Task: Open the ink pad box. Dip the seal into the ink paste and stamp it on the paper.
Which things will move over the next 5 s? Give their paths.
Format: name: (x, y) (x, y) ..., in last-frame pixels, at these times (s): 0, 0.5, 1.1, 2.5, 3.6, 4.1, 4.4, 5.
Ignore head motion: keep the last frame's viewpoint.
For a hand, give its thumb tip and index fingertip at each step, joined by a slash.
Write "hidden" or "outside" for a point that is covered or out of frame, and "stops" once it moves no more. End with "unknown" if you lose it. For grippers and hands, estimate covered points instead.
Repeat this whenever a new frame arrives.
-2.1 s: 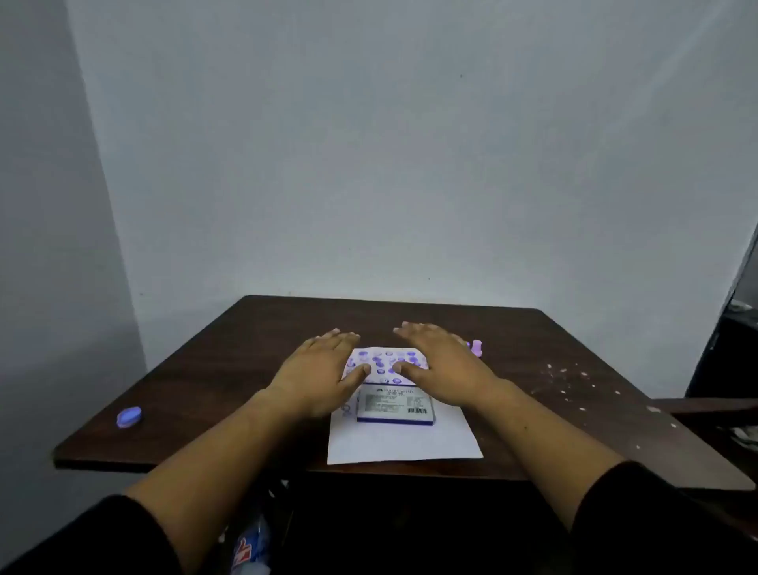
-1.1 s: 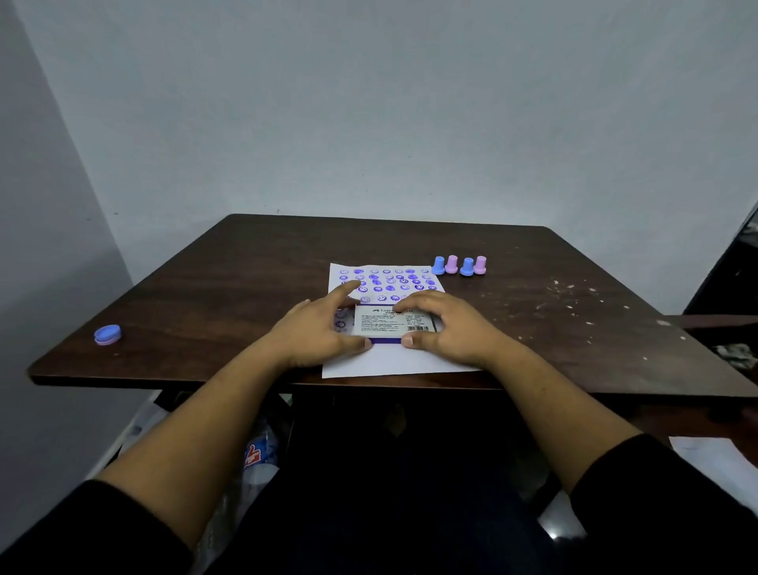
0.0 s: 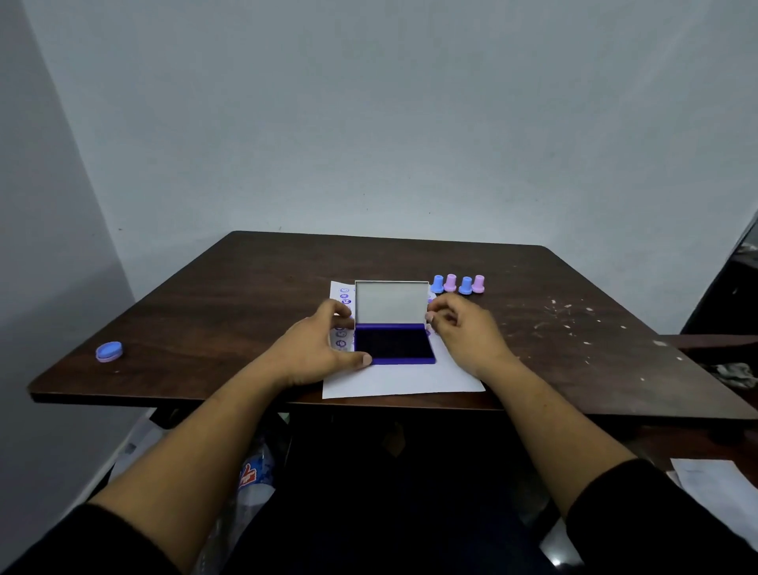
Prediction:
purple ink pad box: (393, 338) (393, 338) (392, 335) (499, 328) (466, 318) stops
pink seal stamp: (478, 285) (478, 285) (478, 285) (478, 285) (478, 285) (476, 282) (489, 272) (476, 324)
left hand: (372, 357)/(351, 316) (371, 353)/(354, 315) (376, 359)/(354, 319) (375, 359)/(366, 326) (375, 358)/(368, 324) (377, 359)/(369, 324) (374, 351)/(367, 327) (360, 359)/(362, 331)
right hand: (433, 314)/(429, 315) (425, 323)/(420, 317) (395, 361)/(400, 300) (507, 357)/(506, 299) (481, 281)/(482, 275) (481, 282)/(482, 282) (492, 272)/(496, 271) (477, 324)/(482, 321)

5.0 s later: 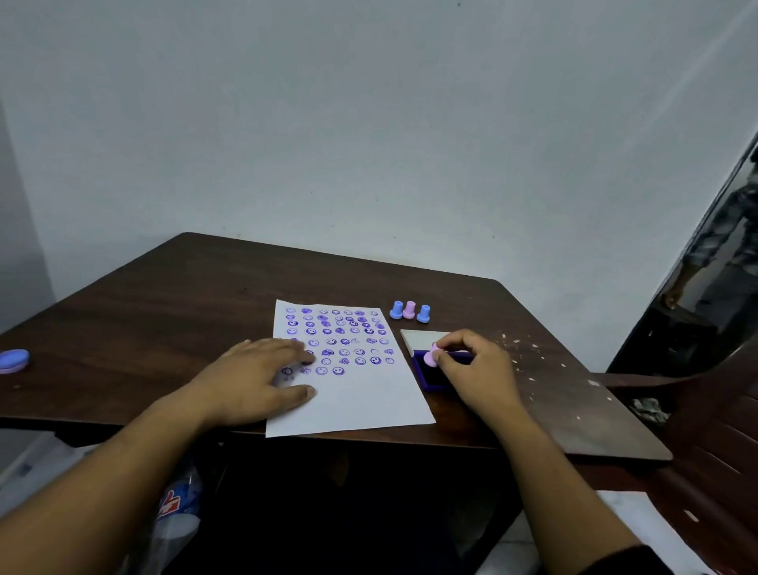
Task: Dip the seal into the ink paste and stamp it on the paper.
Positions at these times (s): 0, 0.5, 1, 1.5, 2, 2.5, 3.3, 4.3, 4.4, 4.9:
pink seal stamp: (432, 356) (430, 364) (431, 364) (402, 345) (361, 361) (355, 368) (354, 368) (177, 322) (168, 327) (177, 337)
left hand: (311, 386)/(316, 354) (310, 388)/(313, 353) (315, 389)/(314, 353) (315, 389)/(314, 352) (316, 389)/(314, 352) (316, 388)/(314, 352) (314, 389)/(313, 351) (299, 380)/(297, 346) (291, 376)/(297, 347) (290, 377)/(294, 354)
right hand: (433, 355)/(437, 352) (430, 361)/(435, 358) (429, 360)/(434, 358) (403, 341)/(407, 337) (361, 357)/(365, 356) (354, 360)/(355, 356) (354, 361)/(355, 358) (184, 319)/(188, 317) (174, 323)/(180, 320) (180, 336)/(183, 327)

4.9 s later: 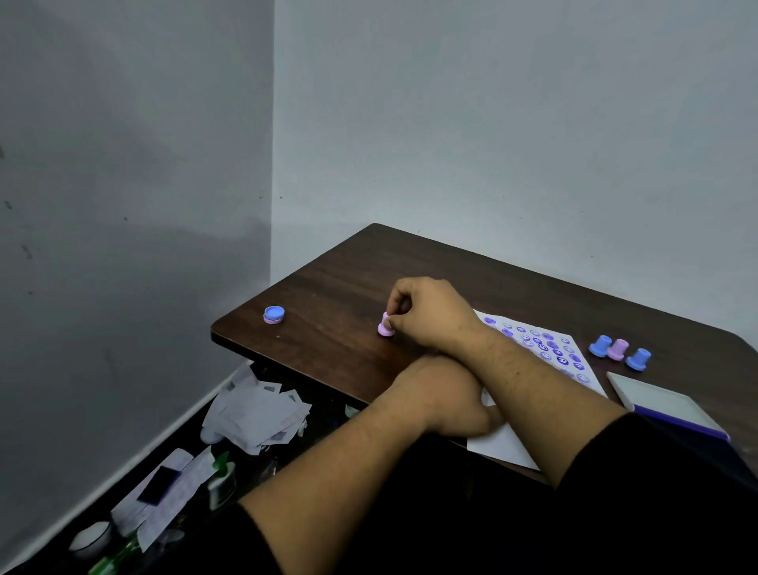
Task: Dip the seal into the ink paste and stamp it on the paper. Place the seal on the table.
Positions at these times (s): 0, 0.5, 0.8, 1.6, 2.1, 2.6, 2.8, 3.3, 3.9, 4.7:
blue seal stamp: (638, 359) (638, 359) (638, 359) (638, 359) (639, 358) (685, 357) (685, 394) (670, 431) (668, 431) (599, 401)
left hand: (508, 401)/(494, 371) (509, 409)/(496, 375) (514, 411)/(502, 373) (518, 412)/(519, 372) (519, 412)/(519, 372) (518, 414)/(517, 374) (518, 415)/(517, 374) (521, 415)/(518, 374) (517, 415)/(514, 372) (517, 414)/(512, 372)
right hand: (389, 324)/(394, 317) (407, 309)/(413, 282) (524, 296)/(533, 277) (661, 361)/(659, 351) (648, 358)/(650, 353) (694, 356)/(699, 353) (694, 395)/(700, 391) (673, 429)/(683, 425) (666, 425)/(677, 429) (606, 397)/(610, 394)

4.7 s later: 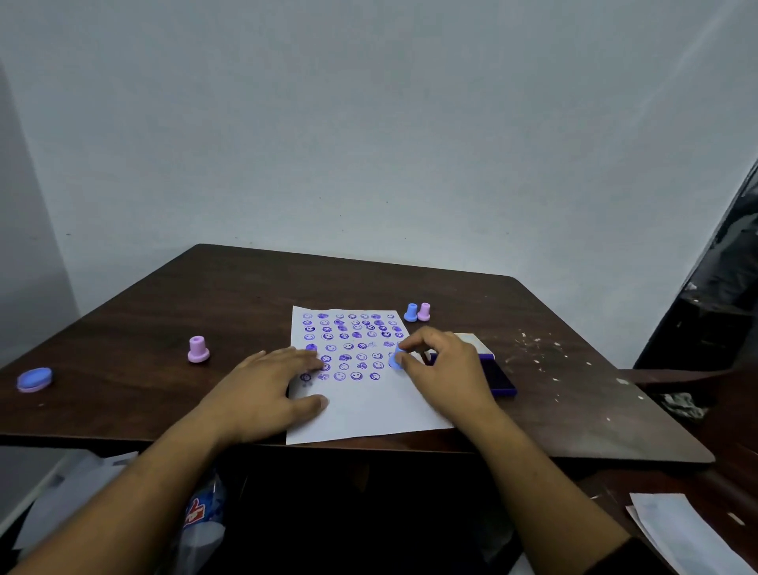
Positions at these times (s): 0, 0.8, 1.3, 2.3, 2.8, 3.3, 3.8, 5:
blue seal stamp: (397, 360) (388, 371) (388, 372) (302, 292) (234, 322) (218, 340) stops
right hand: (400, 355)/(401, 352) (390, 364)/(389, 360) (389, 365)/(388, 361) (308, 288)/(301, 274) (238, 320)/(229, 299) (227, 338)/(215, 322) (297, 300)/(295, 279) (424, 311)/(427, 306)

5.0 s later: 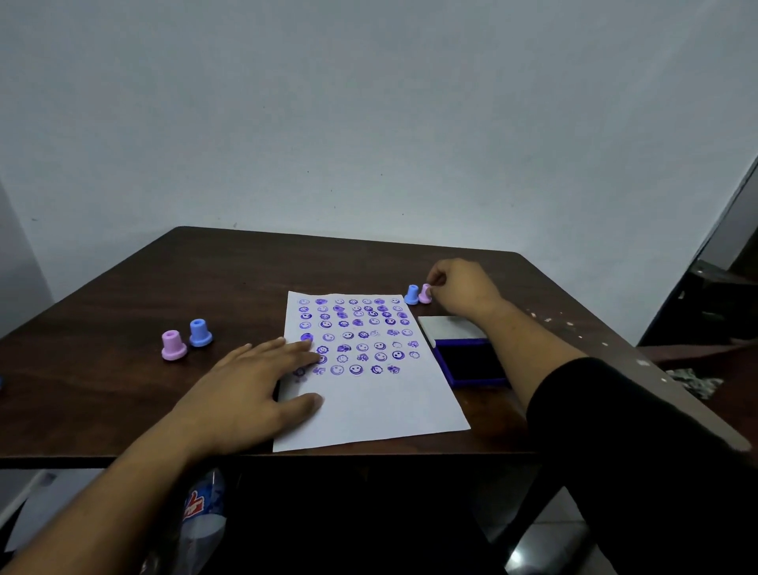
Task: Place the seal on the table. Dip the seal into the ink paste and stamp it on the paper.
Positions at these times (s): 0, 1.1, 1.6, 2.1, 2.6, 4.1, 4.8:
pink seal stamp: (425, 294) (428, 283) (454, 298) (463, 346) (459, 351) (408, 362) (408, 366)
right hand: (427, 292)/(430, 288) (433, 282)/(432, 281) (459, 297)/(459, 296) (463, 345)/(466, 345) (459, 345)/(460, 345) (407, 354)/(411, 349) (408, 357)/(410, 355)

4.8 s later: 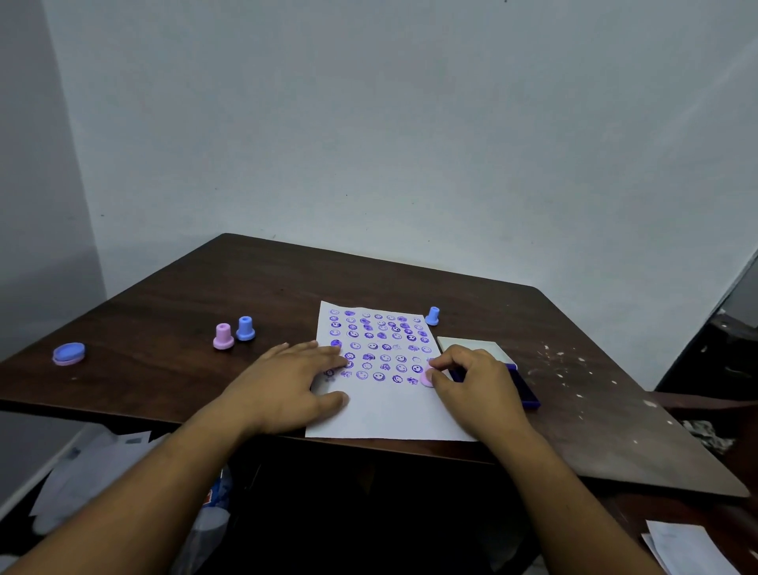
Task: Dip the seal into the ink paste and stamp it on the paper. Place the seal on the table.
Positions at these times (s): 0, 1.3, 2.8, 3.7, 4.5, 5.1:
pink seal stamp: (428, 377) (379, 309) (259, 323) (266, 322) stops
right hand: (426, 370)/(429, 369) (383, 303)/(387, 306) (268, 318)/(255, 301) (414, 286)/(408, 279) (436, 313)/(435, 311) (438, 307)/(437, 309)

